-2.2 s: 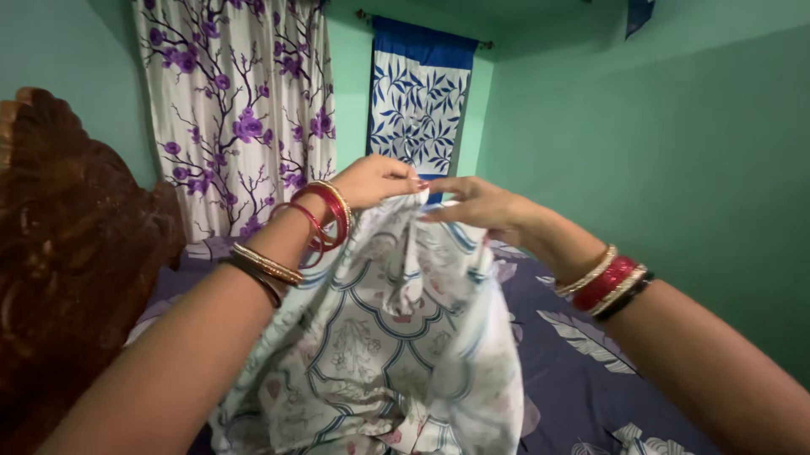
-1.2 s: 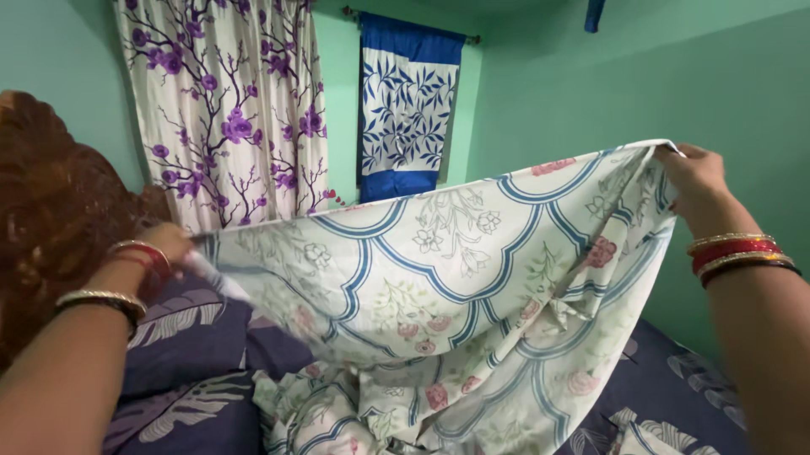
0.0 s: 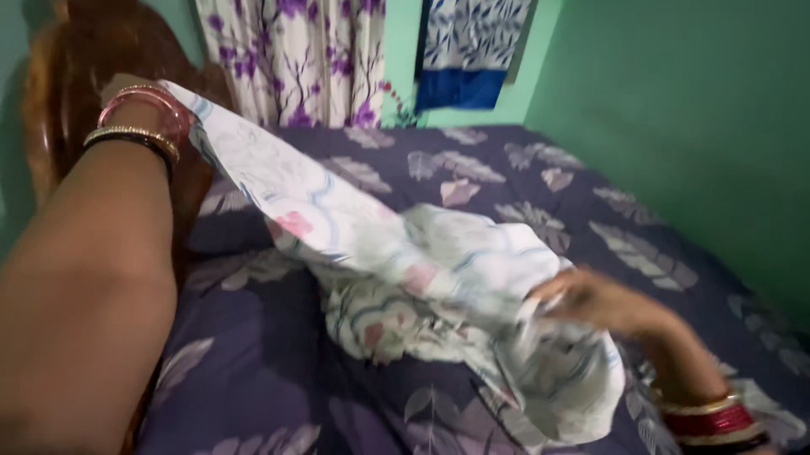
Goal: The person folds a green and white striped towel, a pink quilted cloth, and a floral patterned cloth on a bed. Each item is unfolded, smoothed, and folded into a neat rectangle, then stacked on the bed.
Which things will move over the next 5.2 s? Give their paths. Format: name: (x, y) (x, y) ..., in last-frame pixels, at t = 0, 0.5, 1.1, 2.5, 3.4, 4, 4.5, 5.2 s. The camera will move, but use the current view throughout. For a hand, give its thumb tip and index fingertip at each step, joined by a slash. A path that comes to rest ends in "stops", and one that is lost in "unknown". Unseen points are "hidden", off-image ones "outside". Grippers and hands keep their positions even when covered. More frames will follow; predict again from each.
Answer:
white floral cloth with blue scallops: (424, 278) (387, 307) (420, 345) (386, 316) (416, 286) (456, 327) (458, 338) (459, 335)
left hand: (186, 88)/(184, 94) (252, 152)/(254, 141) (290, 278)/(293, 270) (178, 276)/(192, 265) (368, 237)/(372, 239) (371, 265)/(365, 266) (300, 268)/(305, 269) (438, 302)/(432, 310)
right hand: (533, 320)/(520, 309) (526, 269)/(522, 264) (637, 325)/(641, 315) (523, 331)/(526, 326) (497, 300)/(500, 292) (559, 309)/(573, 309) (605, 399)/(630, 386) (470, 314)/(482, 315)

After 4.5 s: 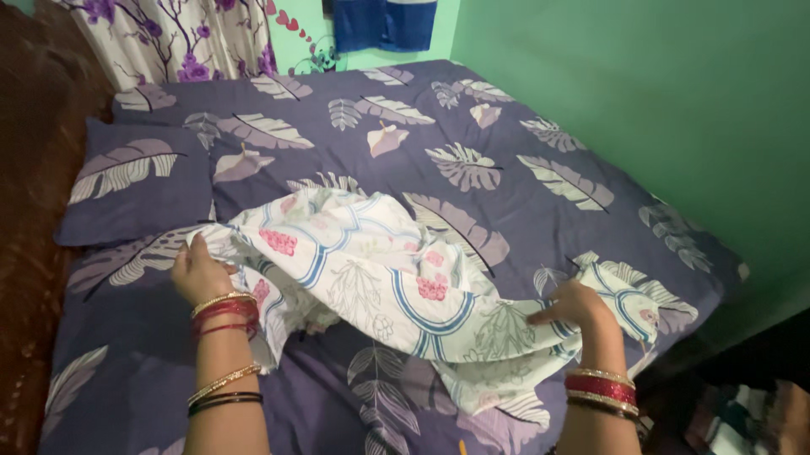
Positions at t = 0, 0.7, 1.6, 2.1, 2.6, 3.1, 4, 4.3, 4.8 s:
white floral cloth with blue scallops: (386, 284) (377, 284) (372, 281) (368, 275) (386, 241) (377, 38) (394, 15) (417, 138) (432, 267)
left hand: (199, 236)/(207, 235) (353, 253)/(349, 262) (342, 248)/(340, 255) (302, 230)/(298, 242) (254, 87)/(256, 100) outside outside outside (401, 171)/(389, 190)
right hand: (526, 317)/(547, 301) (384, 261)/(397, 260) (382, 298)/(396, 295) (450, 271)/(465, 279) (509, 196)/(531, 210) outside outside outside (659, 41)/(636, 50)

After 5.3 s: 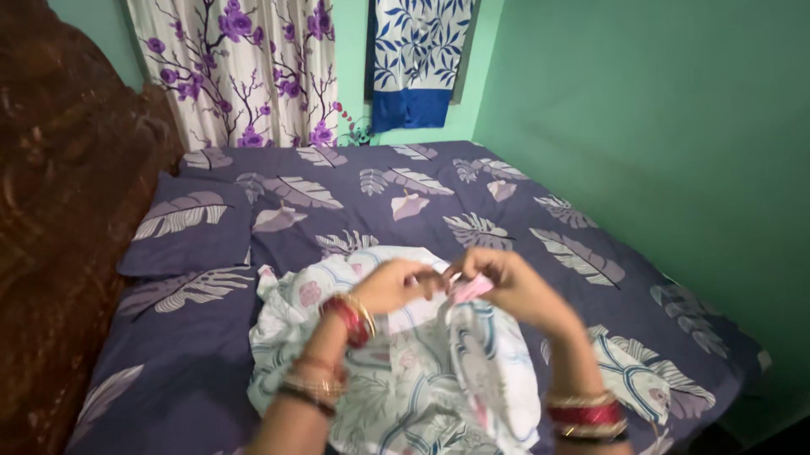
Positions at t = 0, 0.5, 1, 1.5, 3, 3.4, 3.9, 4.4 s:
white floral cloth with blue scallops: (405, 354) (391, 354) (386, 361) (382, 356) (371, 342) (370, 350) (377, 348) (376, 348)
left hand: (441, 288)/(447, 286) (411, 321)/(409, 317) (348, 280)/(354, 261) (335, 237)/(347, 229) (310, 249)/(303, 243) (347, 272)/(344, 261) (375, 281)/(378, 274) (375, 281)/(383, 274)
right hand: (455, 291)/(470, 284) (460, 308)/(453, 294) (458, 275)/(453, 270) (437, 276)/(428, 268) (429, 252)/(423, 244) (400, 265)/(399, 260) (398, 277)/(391, 272) (392, 285)/(390, 269)

